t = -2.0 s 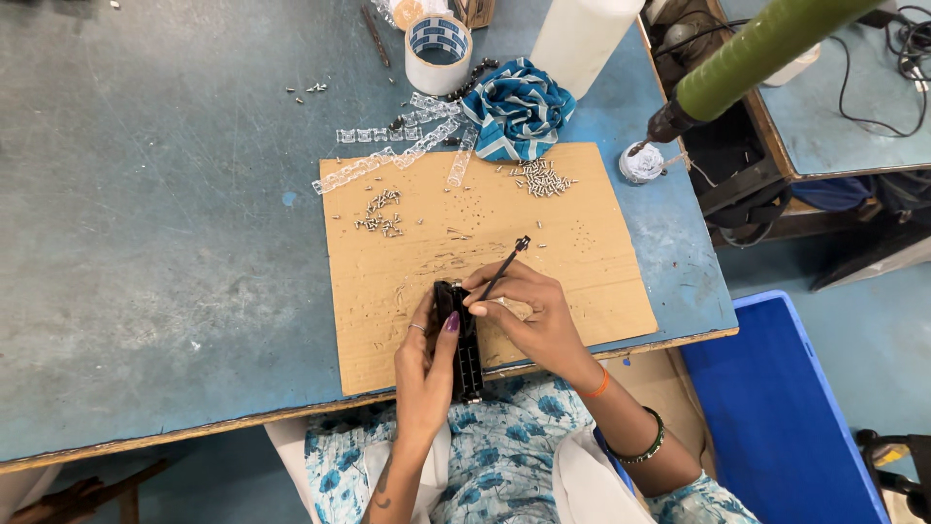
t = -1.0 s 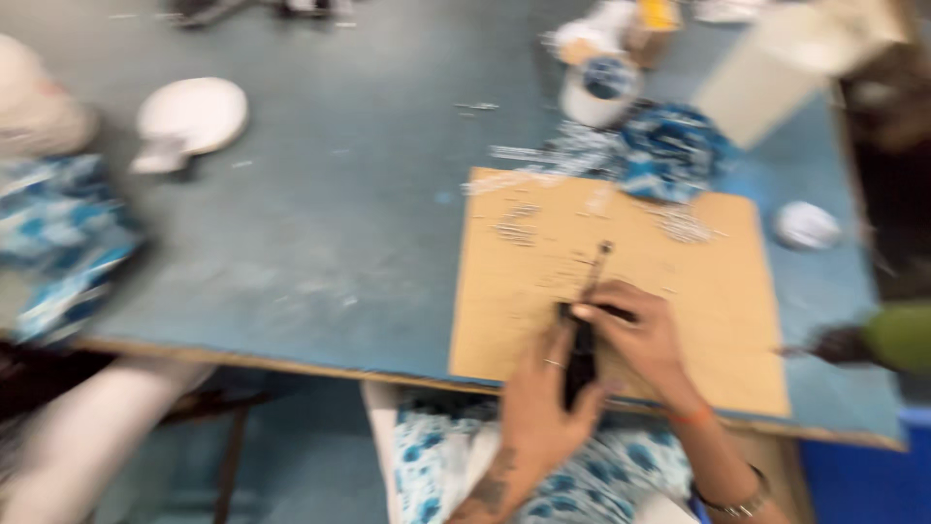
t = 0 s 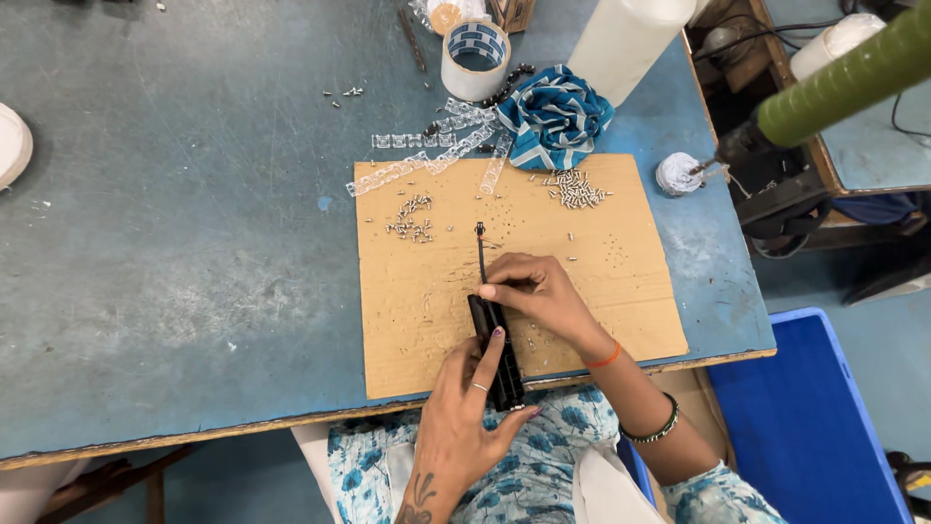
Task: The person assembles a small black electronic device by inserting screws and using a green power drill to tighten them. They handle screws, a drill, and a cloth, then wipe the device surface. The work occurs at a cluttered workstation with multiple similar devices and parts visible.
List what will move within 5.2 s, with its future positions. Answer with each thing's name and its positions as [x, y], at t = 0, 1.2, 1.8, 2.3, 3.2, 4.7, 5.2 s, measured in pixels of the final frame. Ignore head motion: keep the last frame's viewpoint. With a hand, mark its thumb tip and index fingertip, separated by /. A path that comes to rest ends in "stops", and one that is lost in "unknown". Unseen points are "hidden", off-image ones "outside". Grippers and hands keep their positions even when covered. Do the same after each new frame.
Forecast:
small black oval clip: [431, 130] [431, 130] [431, 130] [430, 141] [435, 201] [558, 288] [547, 291]
left hand: [536, 412]/[493, 331] [535, 424]/[501, 325] [530, 428]/[494, 315] [527, 432]/[500, 313] [533, 426]/[501, 309] [533, 412]/[504, 309] [536, 411]/[503, 307]
right hand: [484, 295]/[484, 293] [470, 281]/[472, 250] [493, 192]/[493, 184] [436, 148]/[421, 138] [445, 206]/[436, 176] [561, 287]/[557, 275] [553, 298]/[552, 290]

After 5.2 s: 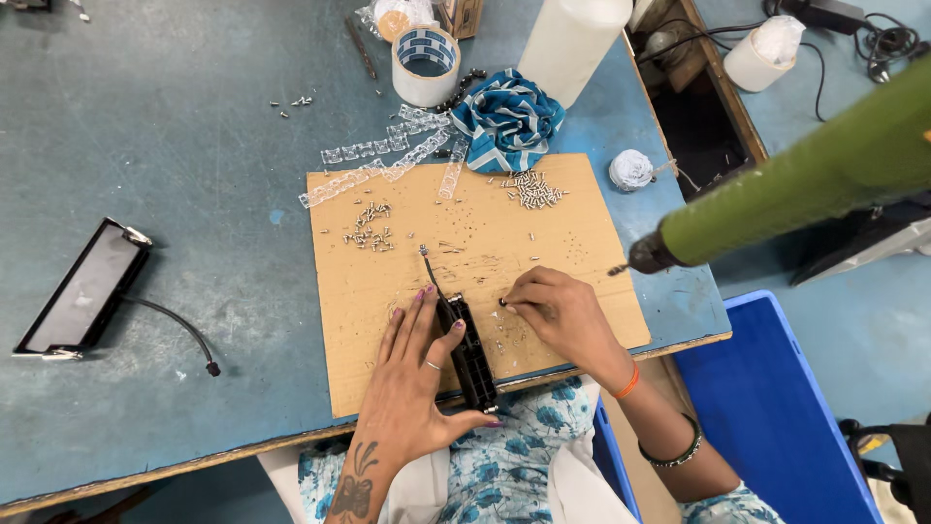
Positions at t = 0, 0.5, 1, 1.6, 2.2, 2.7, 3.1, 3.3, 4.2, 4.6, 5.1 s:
small black oval clip: [503, 301] [484, 333] [473, 337] [475, 338] [475, 336] [476, 335] [475, 339] [482, 327] [488, 317] stops
left hand: [499, 423]/[461, 319] [498, 422]/[458, 319] [501, 423]/[458, 314] [502, 419]/[463, 316] [498, 421]/[458, 316] [497, 414]/[449, 316] [498, 411]/[451, 315] [499, 408]/[453, 316] [506, 411]/[447, 310] stops
right hand: [512, 307]/[510, 298] [500, 338]/[490, 320] [494, 341]/[478, 331] [501, 344]/[479, 338] [494, 337]/[473, 333] [488, 334]/[472, 334] [486, 337]/[467, 341] [495, 327]/[473, 329] [492, 322]/[477, 316] [491, 323]/[473, 321] [489, 326]/[469, 323]

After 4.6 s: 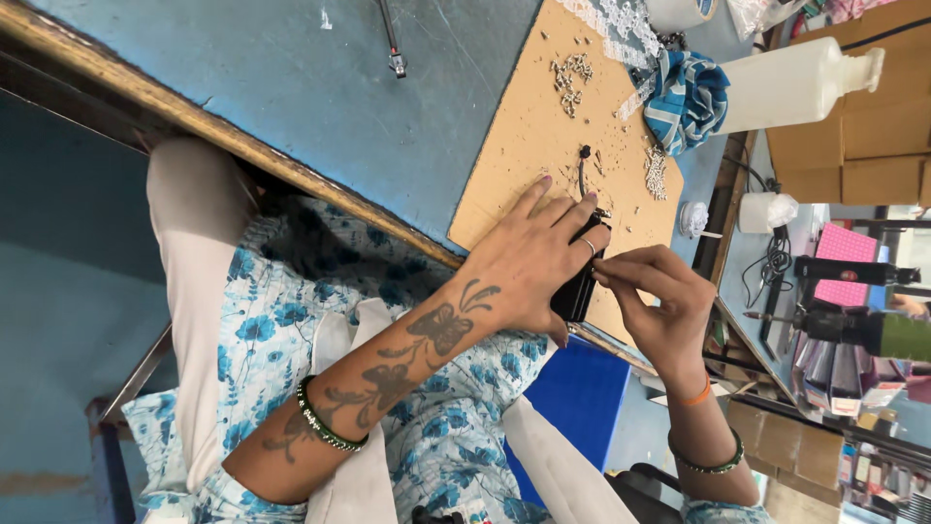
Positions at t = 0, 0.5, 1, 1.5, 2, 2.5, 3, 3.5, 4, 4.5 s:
small black oval clip: [595, 266] [597, 270] [598, 269] [597, 273] [604, 250] [604, 256] [604, 256] [623, 262] [647, 189] [694, 171]
left hand: [557, 346]/[600, 232] [557, 346]/[601, 233] [557, 343]/[601, 232] [555, 344]/[607, 232] [556, 340]/[601, 235] [568, 345]/[601, 243] [578, 344]/[611, 242] [571, 355]/[603, 247] [567, 352]/[607, 250] [574, 364]/[597, 257]
right hand: [608, 275]/[605, 263] [606, 276]/[605, 262] [612, 269]/[610, 258] [604, 275]/[610, 263] [612, 256]/[620, 243] [793, 371]/[815, 372] [774, 333]/[789, 332] [634, 272]/[645, 257] [644, 185]/[643, 179] [648, 117]/[646, 113]

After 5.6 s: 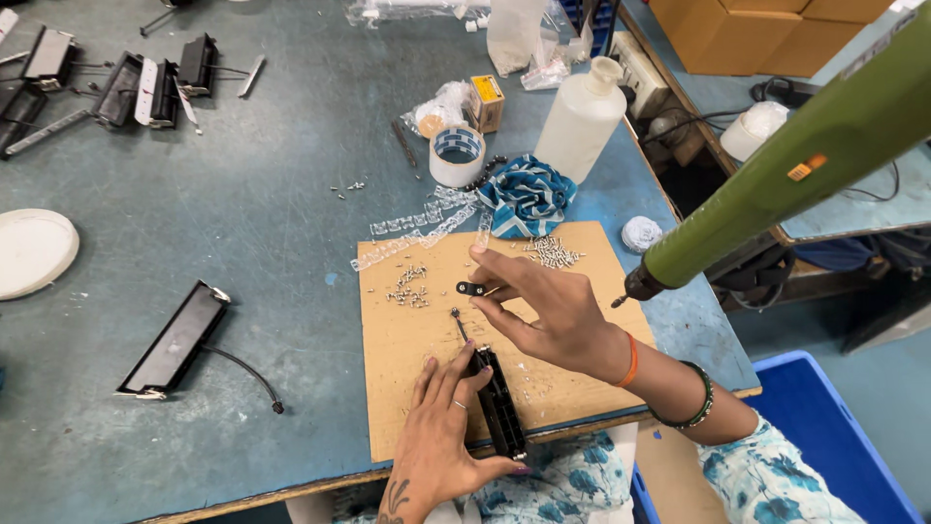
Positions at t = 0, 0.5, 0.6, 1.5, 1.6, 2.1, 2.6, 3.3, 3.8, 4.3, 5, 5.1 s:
small black oval clip: [470, 288] [492, 327] [496, 330] [499, 379] [513, 406] hidden hidden hidden hidden hidden [572, 390] [572, 389]
left hand: [523, 469]/[485, 368] [519, 469]/[484, 366] [521, 470]/[484, 367] [516, 464]/[480, 362] [516, 463]/[479, 362] [517, 459]/[477, 358] [513, 457]/[478, 355] [520, 475]/[487, 374] [525, 487]/[501, 394] [514, 462]/[496, 381] [516, 486]/[478, 377] [517, 484]/[479, 376]
right hand: [478, 304]/[476, 247] [505, 339]/[521, 257] [511, 343]/[528, 264] [511, 383]/[498, 372] [512, 391]/[497, 380] [569, 382]/[561, 376] [523, 455]/[508, 446] [499, 453]/[487, 446] [462, 427]/[451, 419] [504, 412]/[500, 402] [587, 399]/[581, 387] [589, 396]/[582, 383]

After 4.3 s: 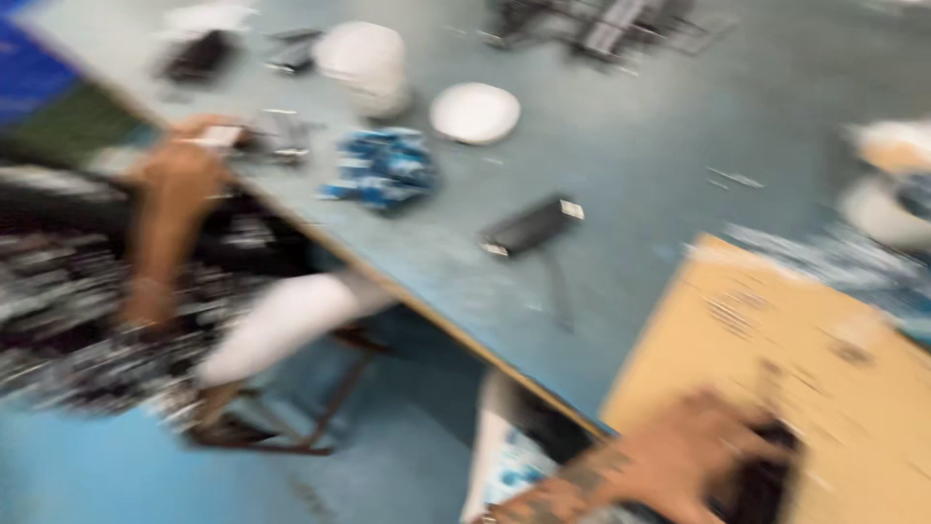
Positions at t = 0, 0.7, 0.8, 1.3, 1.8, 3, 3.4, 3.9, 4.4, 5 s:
black rectangular device with short cable: [761, 477] [761, 477] [761, 477] [761, 477] [761, 477] [761, 477] [761, 477] [761, 477] [749, 462] [753, 481]
small black oval clip: hidden outside outside outside [792, 484] [775, 477] [774, 473] [774, 475] [761, 458] [774, 472]
left hand: outside/[774, 456] outside/[762, 436] outside/[764, 436] outside/[772, 441] outside/[769, 444] outside/[765, 443] outside/[766, 444] outside/[771, 443] [748, 470]/[768, 445] [754, 475]/[769, 459]
right hand: [740, 487]/[745, 475] outside outside outside [802, 501]/[803, 473] [802, 495]/[777, 467] [797, 495]/[776, 473] [794, 493]/[777, 473] [779, 472]/[830, 448] [788, 497]/[855, 462]

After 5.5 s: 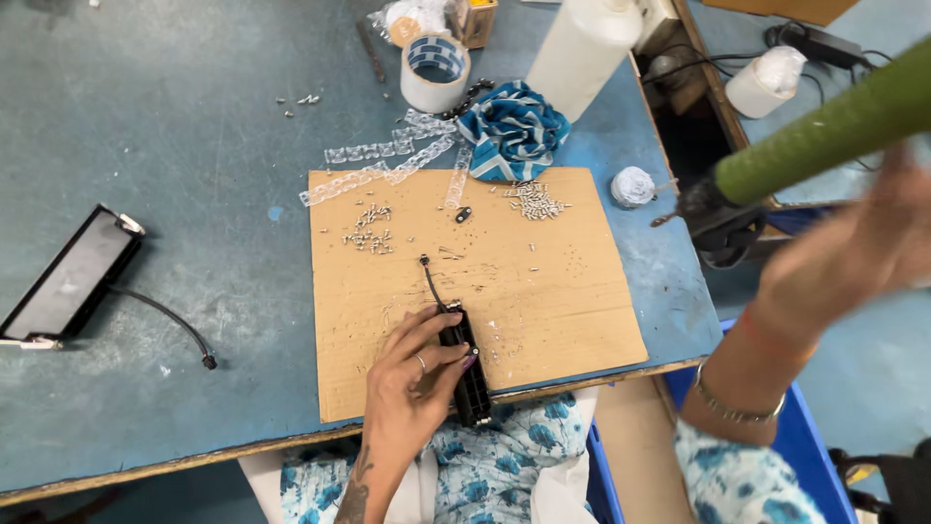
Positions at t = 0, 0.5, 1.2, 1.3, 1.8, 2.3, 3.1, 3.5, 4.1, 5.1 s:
green power drill: [829, 134] [856, 197] [752, 317] [752, 314] [747, 316] [720, 288] [739, 311] [714, 312] [682, 288] [775, 311]
left hand: [463, 363]/[462, 349] [472, 365]/[469, 354] [468, 368]/[464, 355] [467, 367]/[463, 354] [469, 365]/[465, 355] [466, 363]/[463, 351] [468, 363]/[463, 356] [468, 365]/[465, 354] [466, 365]/[464, 352] [530, 415]/[420, 355]
right hand: [743, 223]/[790, 183] outside/[840, 182] [756, 393]/[625, 306] [755, 391]/[622, 305] [741, 392]/[611, 308] [743, 361]/[607, 299] [723, 359]/[596, 313] [722, 382]/[584, 324] [711, 368]/[576, 320] [819, 402]/[646, 312]

